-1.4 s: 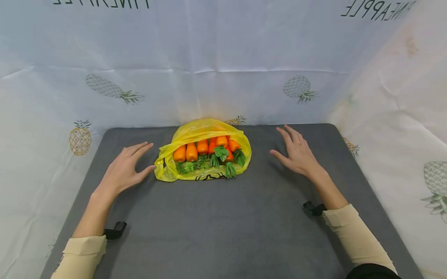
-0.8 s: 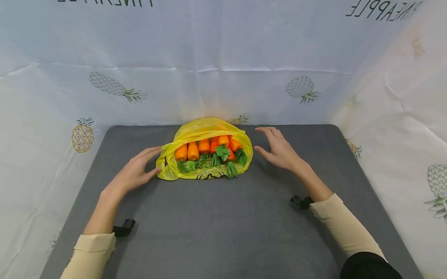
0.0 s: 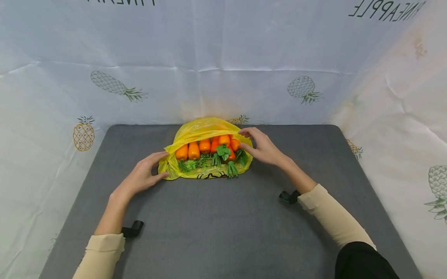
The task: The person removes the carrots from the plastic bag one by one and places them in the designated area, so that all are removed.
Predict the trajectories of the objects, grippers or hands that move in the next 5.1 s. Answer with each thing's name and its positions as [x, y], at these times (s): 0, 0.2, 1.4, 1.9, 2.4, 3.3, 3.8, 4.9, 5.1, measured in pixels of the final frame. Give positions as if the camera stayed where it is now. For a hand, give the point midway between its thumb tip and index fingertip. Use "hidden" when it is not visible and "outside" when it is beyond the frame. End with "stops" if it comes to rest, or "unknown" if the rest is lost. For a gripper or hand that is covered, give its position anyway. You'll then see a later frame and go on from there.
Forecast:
orange carrot with broad leaves: [224, 140] [224, 140] [223, 140] [223, 140] [224, 140] [224, 143] [224, 148] [244, 142] [251, 139]
right hand: [239, 140] [234, 140] [219, 140] [217, 141] [218, 142] [219, 146] [220, 154] [244, 152] [250, 147]

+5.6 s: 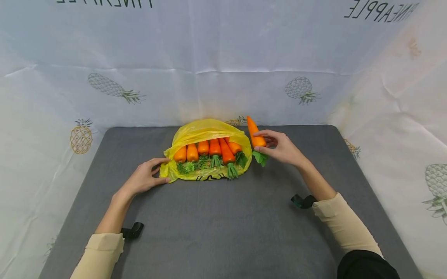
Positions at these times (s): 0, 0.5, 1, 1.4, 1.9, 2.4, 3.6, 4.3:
right hand: [255, 143] [257, 143] [256, 145] [255, 145] [255, 145] [257, 140] [239, 143] [232, 145]

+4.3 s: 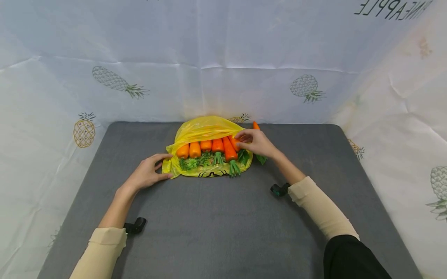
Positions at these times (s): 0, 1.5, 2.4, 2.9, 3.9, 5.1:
orange carrot with broad leaves: [236, 143] [237, 144] [236, 145] [235, 148] [249, 141] [273, 136]
right hand: [236, 142] [233, 147] [234, 148] [235, 152] [250, 148] [274, 139]

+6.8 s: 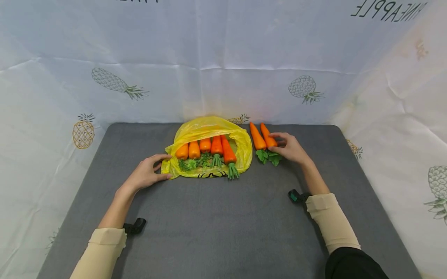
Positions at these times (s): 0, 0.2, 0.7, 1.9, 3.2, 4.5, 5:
right hand: [270, 142] [271, 141] [270, 138] [243, 147] [226, 159] stops

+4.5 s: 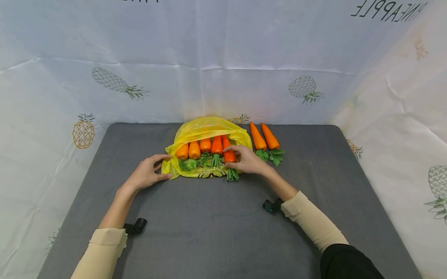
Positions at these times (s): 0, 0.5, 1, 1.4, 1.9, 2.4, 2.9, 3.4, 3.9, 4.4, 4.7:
large red-orange carrot with green stalks: [228, 151] [230, 152] [228, 155] [226, 162] [235, 154] [258, 137] [274, 133] [282, 135] [283, 138] stops
right hand: [223, 160] [225, 159] [224, 166] [224, 174] [233, 166] [257, 146] [274, 140] [283, 140] [284, 141] stops

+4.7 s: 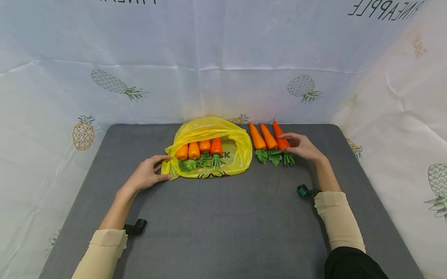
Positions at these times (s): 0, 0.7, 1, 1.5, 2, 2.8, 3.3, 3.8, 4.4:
right hand: [282, 144] [281, 144] [282, 140] [283, 136] [274, 136] [251, 140] [235, 144] [221, 149] [212, 152]

